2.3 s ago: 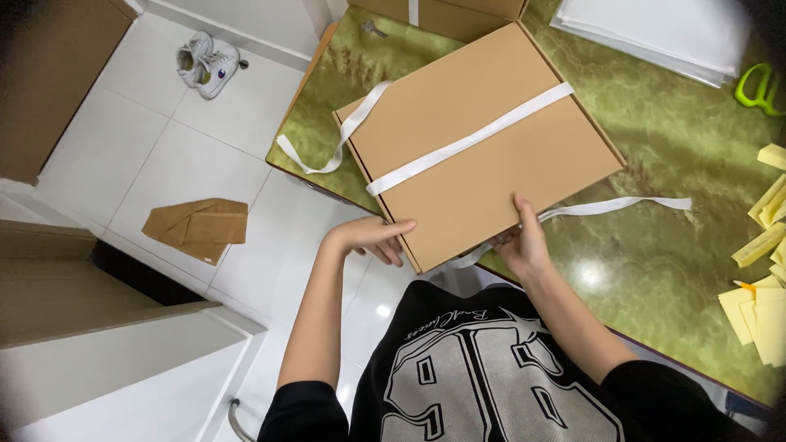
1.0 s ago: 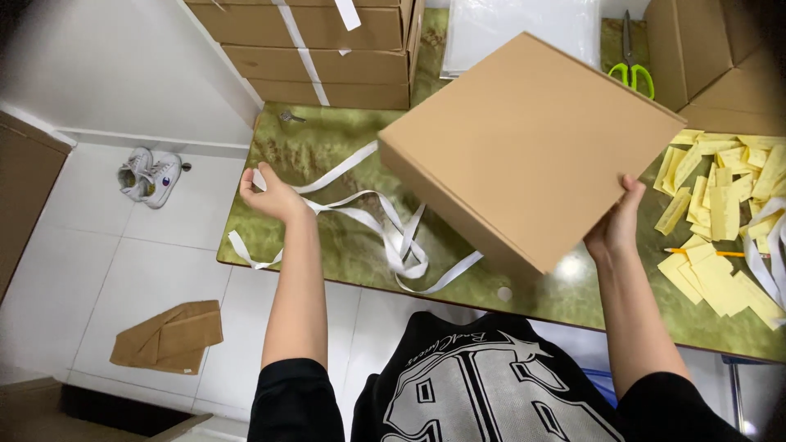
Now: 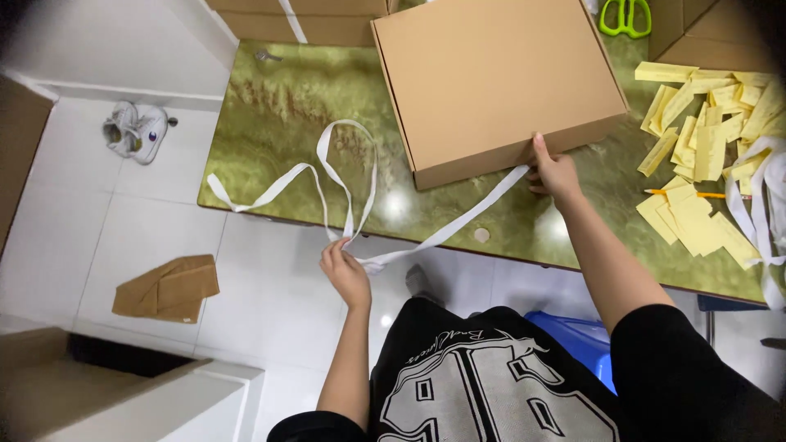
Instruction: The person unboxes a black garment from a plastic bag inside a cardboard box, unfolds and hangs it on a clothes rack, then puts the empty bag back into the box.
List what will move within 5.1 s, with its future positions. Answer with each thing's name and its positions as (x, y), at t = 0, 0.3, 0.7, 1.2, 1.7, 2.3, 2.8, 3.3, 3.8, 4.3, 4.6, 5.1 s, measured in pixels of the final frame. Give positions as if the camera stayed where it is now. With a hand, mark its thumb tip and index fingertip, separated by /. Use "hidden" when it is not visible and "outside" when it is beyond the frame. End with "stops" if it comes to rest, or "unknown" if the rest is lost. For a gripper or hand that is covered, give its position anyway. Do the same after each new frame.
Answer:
flat brown cardboard box: (497, 86) (502, 122) stops
long white ribbon: (350, 227) (342, 294) (362, 363) outside (290, 431) (310, 414) (298, 440) (348, 404) (316, 413) (361, 402) (368, 431) (392, 387)
left hand: (344, 253)/(349, 241) (335, 330)/(329, 315) (302, 401)/(284, 391) (264, 440)/(281, 426) outside/(250, 402) outside/(307, 428) outside/(282, 395) outside (245, 398)/(262, 361) (295, 364)/(331, 332) (330, 427)/(425, 398) outside
right hand: (533, 132)/(531, 163) (500, 198)/(512, 177) (466, 281)/(461, 266) (331, 388)/(321, 389) outside (286, 431)/(259, 399) outside (351, 385)/(319, 365) outside outside outside/(320, 416) (401, 338)/(381, 332)

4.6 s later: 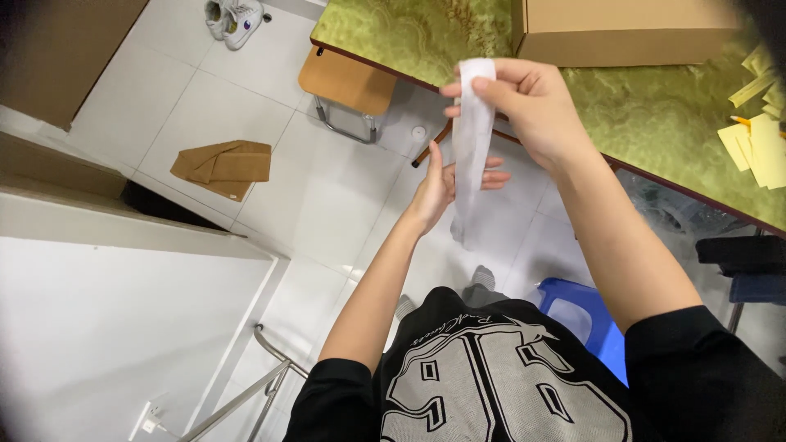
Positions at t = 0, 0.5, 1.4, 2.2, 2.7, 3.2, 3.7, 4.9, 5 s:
flat brown cardboard box: (624, 29) (624, 29) (624, 29) (624, 29) (624, 29) (624, 29) (624, 29) (600, 4) (580, 19)
long white ribbon: (473, 129) (470, 163) (436, 181) (653, 163) outside outside outside outside outside
left hand: (431, 140)/(504, 163) (503, 137)/(521, 149) (374, 127)/(394, 116) (609, 166)/(626, 177) (781, 213)/(774, 205) outside (785, 126)/outside (551, 142)/(535, 147) (537, 131)/(517, 141)
right hand: (471, 81)/(454, 76) (485, 135)/(459, 147) (480, 212)/(472, 212) (757, 118)/(743, 120) outside outside outside (686, 60)/(683, 44) (670, 73)/(667, 58)

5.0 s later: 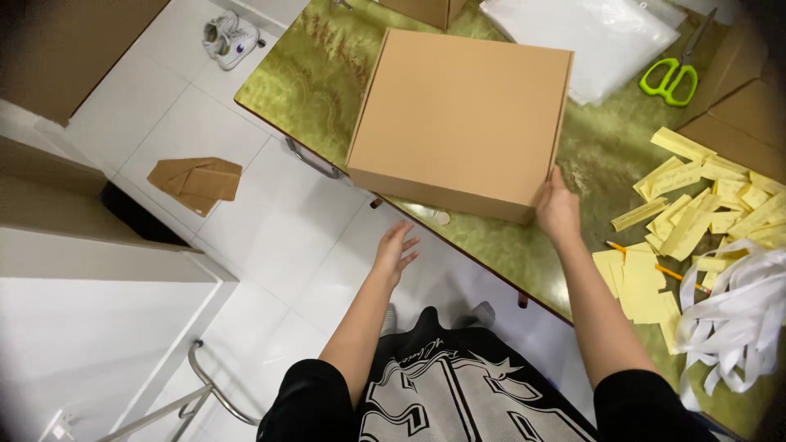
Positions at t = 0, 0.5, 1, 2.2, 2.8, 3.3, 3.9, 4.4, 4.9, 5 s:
flat brown cardboard box: (461, 123) (407, 153) (405, 139) (425, 96) stops
clear plastic bag: hidden hidden hidden (416, 143) (410, 168) (406, 174) (401, 116) (385, 88) (390, 129) (385, 138)
rolled black garment: hidden hidden hidden (406, 158) (406, 158) (408, 167) (413, 131) (440, 104) (447, 118) (440, 124)
left hand: (411, 224)/(404, 224) (360, 218)/(364, 231) (337, 132)/(341, 125) (412, 51)/(418, 39) (359, 160)/(334, 137) (347, 196)/(339, 156) (328, 113)/(317, 81) (312, 63)/(292, 28) (304, 107)/(312, 81) (302, 119)/(312, 92)
right hand: (548, 186)/(553, 168) (501, 202)/(503, 191) (488, 195)/(498, 191) (572, 90)/(573, 86) (490, 123)/(491, 106) (450, 231)/(450, 161) (515, 103)/(545, 86) (539, 46)/(537, 43) (490, 130)/(522, 130) (453, 164)/(465, 156)

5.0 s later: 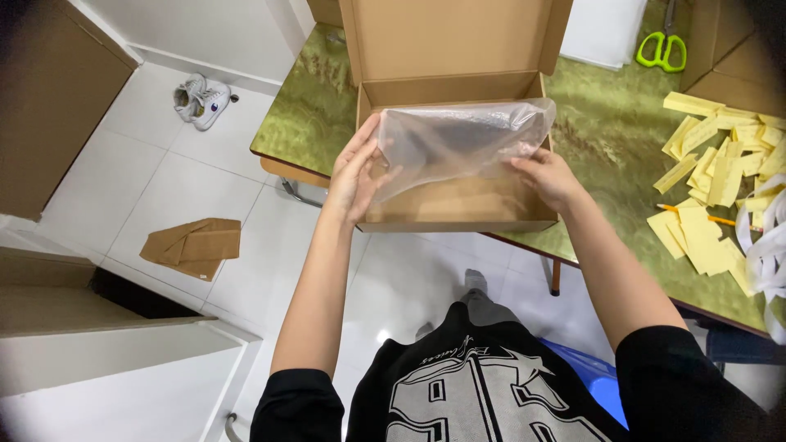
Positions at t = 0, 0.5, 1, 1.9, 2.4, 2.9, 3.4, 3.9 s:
clear plastic bag: (461, 145) (485, 222) (484, 256) (496, 268) (500, 275) (494, 268) (489, 254) (493, 273)
rolled black garment: (467, 130) (449, 145) stops
left hand: (378, 143)/(375, 117) (399, 221)/(377, 181) (414, 341)/(412, 342) (429, 349)/(430, 366) (428, 350)/(426, 372) (418, 353)/(418, 374) (470, 358)/(458, 339) (508, 346)/(521, 325)
right hand: (510, 160)/(515, 151) (584, 211)/(578, 195) (594, 311)/(593, 311) (433, 374)/(432, 362) (428, 377)/(428, 360) (474, 340)/(467, 336) (584, 316)/(557, 317) (589, 323)/(562, 324)

